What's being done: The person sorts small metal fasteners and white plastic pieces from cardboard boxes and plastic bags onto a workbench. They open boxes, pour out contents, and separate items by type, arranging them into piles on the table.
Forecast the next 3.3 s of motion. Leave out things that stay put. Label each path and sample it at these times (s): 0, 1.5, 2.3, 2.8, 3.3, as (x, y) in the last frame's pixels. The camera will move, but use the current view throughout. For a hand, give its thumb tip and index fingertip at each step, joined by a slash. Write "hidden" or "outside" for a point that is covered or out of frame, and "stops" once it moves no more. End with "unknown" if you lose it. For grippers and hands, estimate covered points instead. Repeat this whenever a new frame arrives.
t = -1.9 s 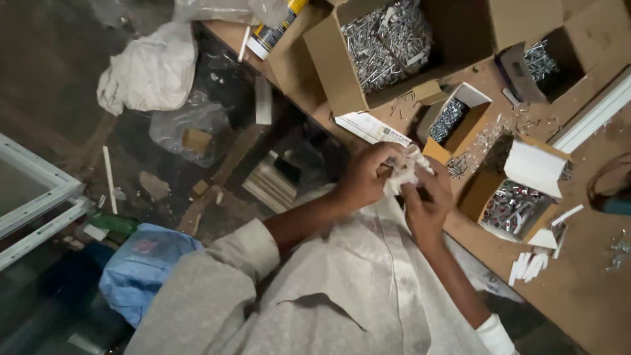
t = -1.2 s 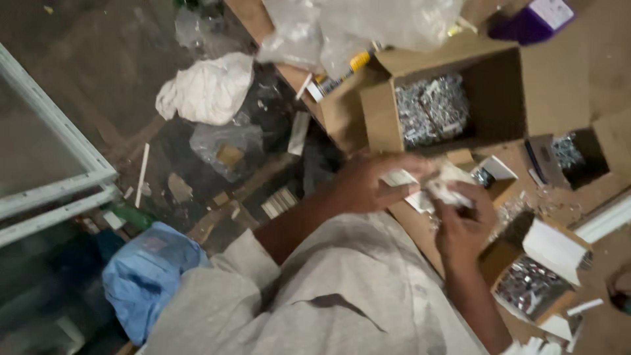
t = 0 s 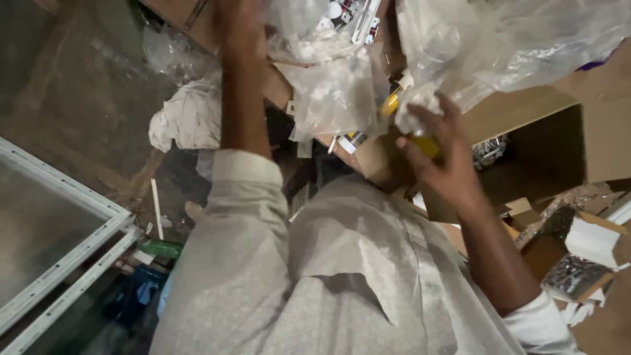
small crumpled clear plastic bag: (418, 110) (438, 102) outside hidden hidden
left hand: (270, 5)/outside (398, 120)/(425, 110) (389, 8)/outside outside unknown
right hand: (403, 144)/(413, 109) (418, 131)/(424, 95) (430, 179)/(432, 161) (455, 220)/(459, 209) (441, 204)/(446, 195)

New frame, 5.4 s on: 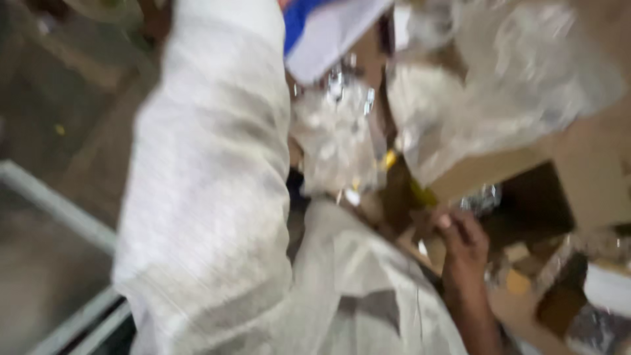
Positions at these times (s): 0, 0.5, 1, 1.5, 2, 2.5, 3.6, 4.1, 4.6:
plastic bag of white pieces: (340, 156) (349, 155) (364, 133) (443, 220) (538, 304) (544, 285) hidden outside (572, 262)
clear plastic bag for metal rollers: (325, 108) (325, 108) (325, 108) (325, 108) (325, 108) (347, 130) (353, 120) (369, 120) (353, 119)
left hand: (300, 15)/outside (339, 172)/(347, 157) (349, 119)/(347, 113) (453, 221)/(461, 202) (338, 124)/(318, 99) (364, 160)/(359, 154) (326, 73)/(316, 69) (322, 99)/(332, 77) (341, 117)/(346, 110)
right hand: (440, 220)/(437, 217) (430, 235)/(426, 227) (398, 204)/(410, 186) (470, 238)/(490, 218) (528, 295)/(546, 283) (534, 285)/(545, 271) unknown

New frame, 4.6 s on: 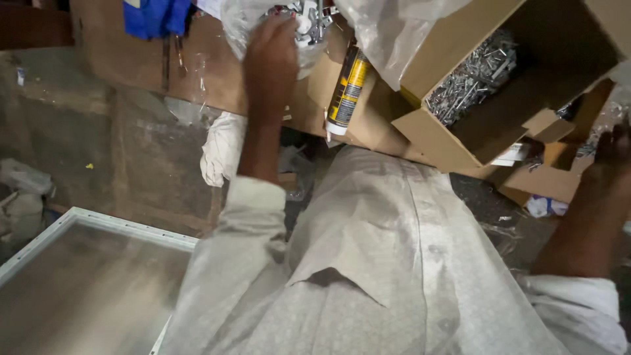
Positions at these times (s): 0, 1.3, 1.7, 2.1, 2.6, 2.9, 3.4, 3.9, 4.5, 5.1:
clear plastic bag for metal rollers: (276, 35) (277, 40) (268, 57) (268, 57) (268, 57) (268, 57) (278, 38) (276, 59) (284, 68) (295, 69)
left hand: (285, 38)/(286, 26) outside (251, 84)/(239, 81) (290, 159)/(284, 153) (283, 155)/(276, 147) (250, 65)/(245, 45) (258, 59)/(251, 16) (258, 79)/(255, 37) (257, 77)/(241, 37) (300, 66)/(307, 58)
right hand: outside (334, 137)/(329, 118) (370, 145)/(366, 135) (395, 175)/(389, 174) (339, 131)/(336, 130) (314, 43)/(322, 43) (326, 46)/(328, 45) (333, 79)/(331, 63) (284, 81)/(280, 67) (321, 76)/(325, 79)

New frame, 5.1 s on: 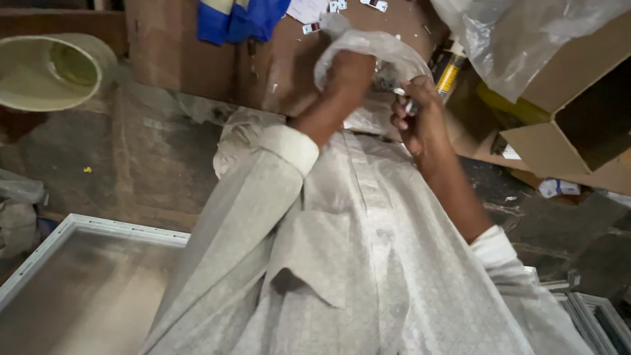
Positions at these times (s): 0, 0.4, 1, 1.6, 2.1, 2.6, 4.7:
clear plastic bag for metal rollers: (375, 74) (380, 73) (367, 73) (380, 85) (362, 73) (383, 29) (316, 63)
round white plastic piece: (407, 104) (460, 99) (459, 39) (424, 27) (397, 17) hidden hidden
left hand: (364, 67)/(371, 58) (367, 71)/(369, 53) (372, 86)/(374, 83) (391, 47)/(390, 33) (329, 43)/(325, 33) (321, 18)/(321, 30) (236, 38)/(203, 23)
right hand: (412, 83)/(415, 86) (470, 67)/(466, 65) (447, 45)/(459, 25) (440, 90)/(440, 85) (392, 90)/(398, 75) (437, 53)/(421, 59) (521, 3)/(495, 8)

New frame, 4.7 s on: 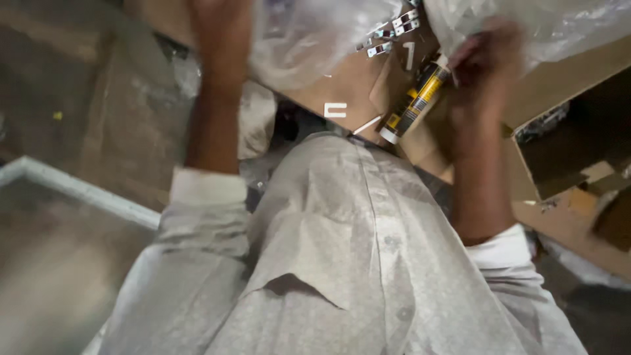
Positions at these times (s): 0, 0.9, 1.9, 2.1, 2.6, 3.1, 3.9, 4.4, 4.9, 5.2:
clear plastic bag for metal rollers: (311, 37) (233, 66) (266, 47) (252, 55) (253, 55) (265, 27) (292, 31) (283, 32) (245, 10) (245, 10)
handful of metal rollers: hidden (379, 47) (299, 56) hidden hidden hidden hidden hidden hidden hidden
handful of metal rollers: hidden hidden hidden hidden hidden hidden (413, 25) (377, 61) hidden hidden
left hand: outside (200, 74)/(197, 68) (259, 51)/(254, 40) (239, 52)/(246, 47) (245, 53)/(255, 53) (222, 23)/(223, 9) (286, 80)/(288, 54) (277, 79)/(267, 50) (250, 83)/(236, 58) (293, 95)/(291, 79)
right hand: (513, 29)/(489, 31) (378, 39)/(375, 33) (310, 53)/(303, 33) (330, 58)/(313, 57) (307, 48)/(309, 37) (346, 20)/(354, 29) (406, 32)/(414, 13) (376, 57)/(378, 49) (369, 42)/(366, 30) (371, 41)/(375, 29)

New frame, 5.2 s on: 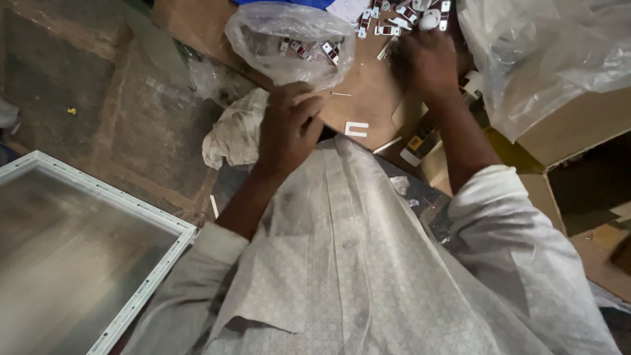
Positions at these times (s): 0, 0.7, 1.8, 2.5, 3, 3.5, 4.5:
clear plastic bag for metal rollers: (291, 45) (291, 45) (291, 45) (291, 45) (289, 30) (304, 44) (302, 45)
handful of metal rollers: hidden (426, 72) (394, 31) (402, 93) (319, 39) (318, 47) (318, 47)
left hand: (319, 116)/(318, 101) (374, 35)/(374, 36) (356, 42)/(349, 22) (314, 65)/(309, 50) (265, 43)/(247, 17) (288, 90)/(277, 69) (274, 105)/(270, 93)
right hand: (398, 60)/(402, 49) (442, 65)/(434, 60) (391, 43)/(399, 26) (399, 71)/(397, 68) (320, 39)/(330, 22) (373, 19)/(388, 10) (399, 3)/outside

